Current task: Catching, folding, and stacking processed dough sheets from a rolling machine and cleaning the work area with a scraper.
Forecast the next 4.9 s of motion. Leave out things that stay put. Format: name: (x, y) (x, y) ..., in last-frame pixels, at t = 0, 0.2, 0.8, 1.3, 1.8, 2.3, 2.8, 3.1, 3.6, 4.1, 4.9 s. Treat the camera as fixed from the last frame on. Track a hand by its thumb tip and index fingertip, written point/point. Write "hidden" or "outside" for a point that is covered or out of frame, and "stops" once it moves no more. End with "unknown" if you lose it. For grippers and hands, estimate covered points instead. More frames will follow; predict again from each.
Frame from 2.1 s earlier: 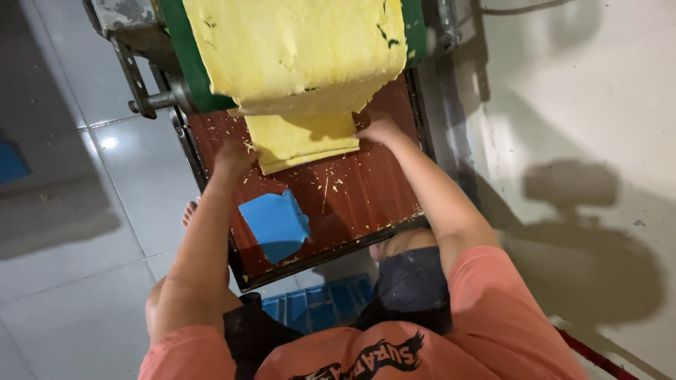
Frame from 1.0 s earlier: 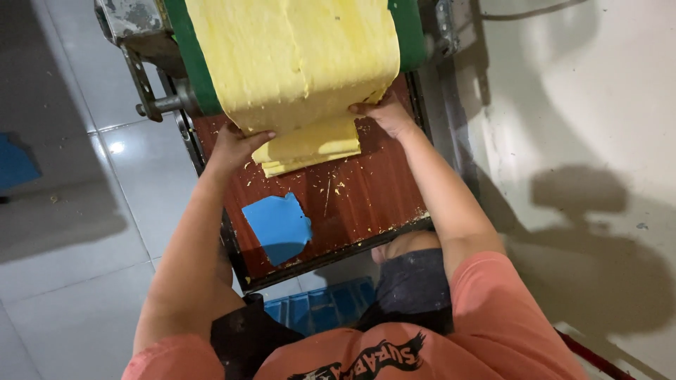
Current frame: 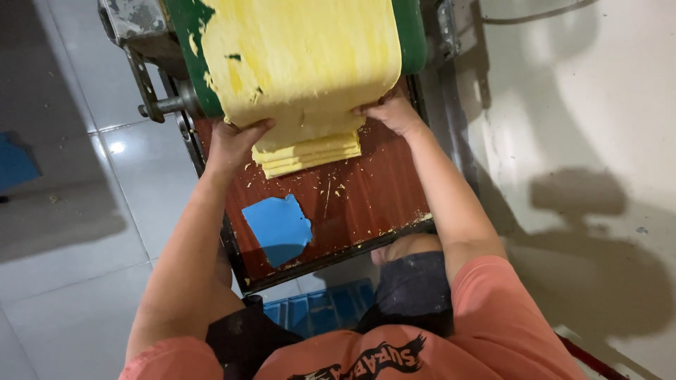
left hand: (276, 126)/(266, 115) (278, 132)/(266, 122) (274, 145)/(263, 148) (259, 153)/(248, 140) (274, 130)/(257, 114) (271, 124)/(261, 113) (278, 137)/(271, 141) (275, 160)/(266, 163) (285, 169)/(270, 168) (275, 166)/(267, 172) (274, 127)/(264, 131)
right hand: (353, 119)/(358, 90) (348, 124)/(350, 100) (341, 144)/(348, 134) (334, 139)/(357, 137) (348, 117)/(370, 73) (358, 99)/(367, 72) (357, 125)/(359, 99) (351, 143)/(359, 116) (345, 162)/(358, 155) (342, 157)/(362, 149) (363, 106)/(368, 77)

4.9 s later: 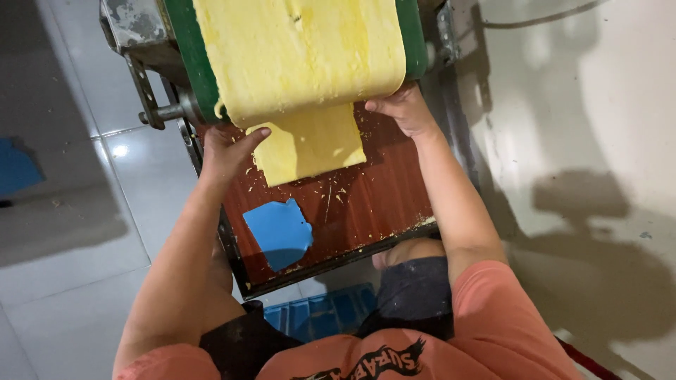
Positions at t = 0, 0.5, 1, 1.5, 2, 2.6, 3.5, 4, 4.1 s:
left hand: (272, 130)/(262, 135) (270, 144)/(259, 157) (286, 159)/(276, 147) (284, 177)/(266, 171) (266, 168)/(257, 162) (276, 128)/(254, 106) (278, 140)/(260, 155) (284, 158)/(272, 163) (284, 161)/(273, 165)
right hand: (361, 109)/(365, 80) (358, 119)/(361, 90) (352, 138)/(358, 115) (341, 154)/(359, 151) (348, 151)/(365, 151) (363, 115)/(366, 82) (361, 134)/(361, 107) (346, 144)/(354, 123) (345, 149)/(355, 133)

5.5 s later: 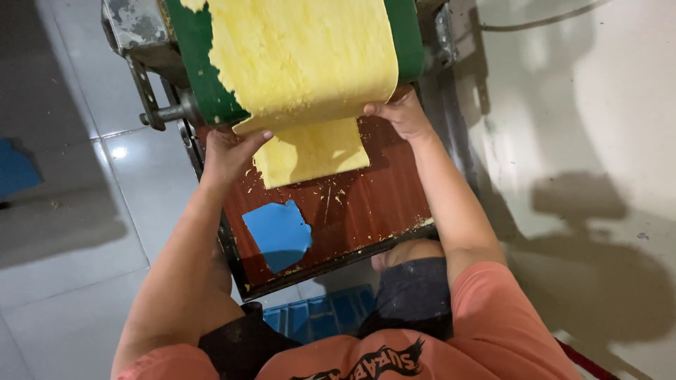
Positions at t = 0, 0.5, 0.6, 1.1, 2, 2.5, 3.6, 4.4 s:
yellow dough sheet: (306, 87) (300, 89) (297, 89) (294, 92) (290, 91) (291, 93) (303, 145) (407, 161)
left hand: (272, 135)/(263, 133) (279, 143)/(267, 142) (279, 145)/(268, 141) (284, 171)/(267, 163) (270, 143)/(255, 133) (271, 150)/(260, 135) (272, 141)/(256, 155) (388, 150)/(365, 143)
right hand: (359, 109)/(364, 89) (348, 128)/(350, 106) (345, 133)/(349, 110) (332, 151)/(357, 142) (358, 116)/(360, 86) (355, 123)/(363, 98) (339, 129)/(347, 128) (436, 181)/(443, 167)

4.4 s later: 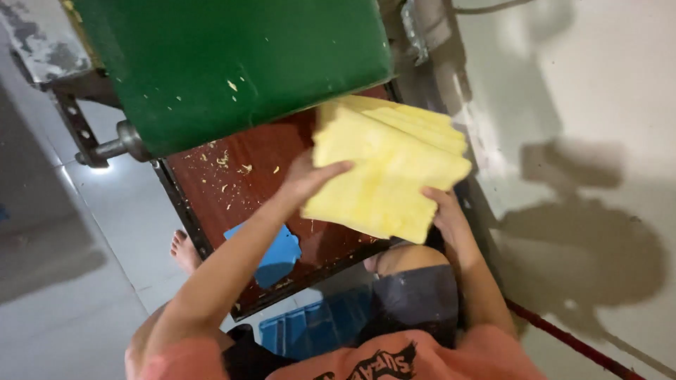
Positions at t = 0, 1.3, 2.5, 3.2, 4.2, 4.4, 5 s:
yellow dough sheet: (384, 169) (387, 195) stops
blue plastic dough scraper: (271, 253) (279, 240) (272, 164) hidden (294, 156) (271, 215) (286, 197)
left hand: (359, 165)/(336, 156) (252, 236)/(248, 221) (208, 286)/(185, 247) (200, 284)/(178, 246) (198, 284)/(183, 248) (194, 282)/(179, 246) (187, 278)/(172, 246)
right hand: (417, 186)/(423, 170) (304, 274)/(297, 199) (294, 191)/(289, 196) (270, 151)/(255, 137) (293, 175)/(285, 171) (261, 241)/(253, 221) (281, 223)/(276, 206)

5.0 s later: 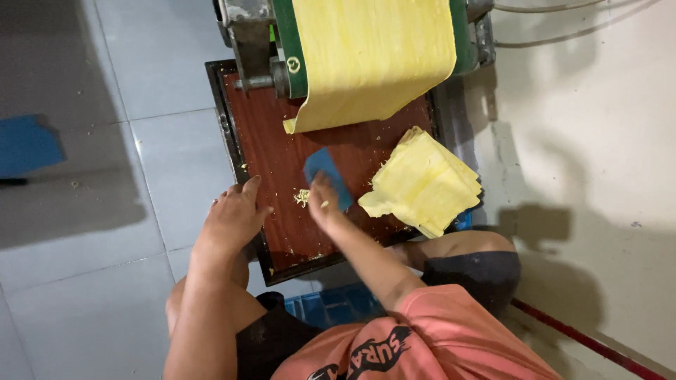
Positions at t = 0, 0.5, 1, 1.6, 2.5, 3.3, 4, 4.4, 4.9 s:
yellow dough sheet: (372, 63) (372, 63) (372, 63) (372, 63) (372, 63) (372, 63) (384, 64) (386, 63) (383, 70)
blue plastic dough scraper: (327, 176) (277, 167) (313, 199) (358, 208) (340, 203) (318, 222) (324, 214) stops
left hand: (267, 209)/(256, 181) (260, 210)/(245, 182) (256, 208)/(240, 180) (278, 236)/(259, 193) (286, 195)/(258, 182) (274, 188)/(246, 179) (311, 108)/(288, 96) (332, 113)/(314, 122) (326, 127)/(316, 131)
right hand: (325, 195)/(322, 180) (282, 183)/(264, 168) (320, 210)/(302, 197) (356, 211)/(362, 203) (341, 213)/(344, 202) (313, 242)/(335, 226) (392, 103)/(399, 83) (406, 98)/(412, 86) (393, 113)/(395, 97)

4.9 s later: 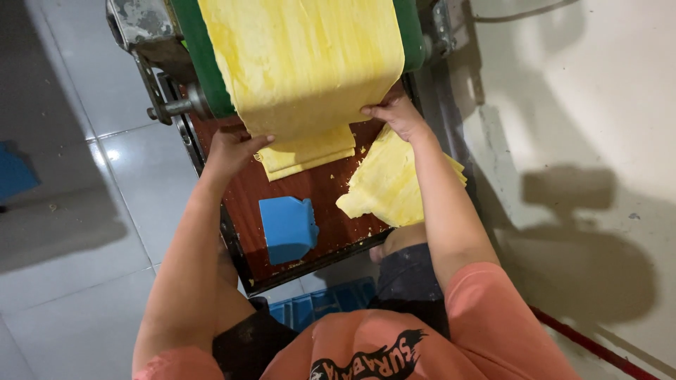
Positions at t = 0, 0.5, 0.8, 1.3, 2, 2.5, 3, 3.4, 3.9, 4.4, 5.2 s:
left hand: (276, 138)/(268, 143) (277, 159)/(261, 169) (270, 160)/(259, 165) (270, 165)/(257, 149) (270, 125)/(251, 114) (267, 127)/(260, 131) (276, 135)/(264, 143) (276, 145)/(266, 151) (271, 163)/(254, 153) (272, 165)/(255, 149) (281, 122)/(270, 140)
right hand: (358, 112)/(359, 93) (350, 131)/(359, 123) (345, 137)/(357, 126) (342, 147)/(357, 118) (358, 105)/(379, 80) (360, 95)/(393, 107) (350, 120)/(353, 102) (342, 126)/(351, 121) (342, 152)/(359, 125) (345, 153)/(356, 134) (362, 103)/(370, 93)

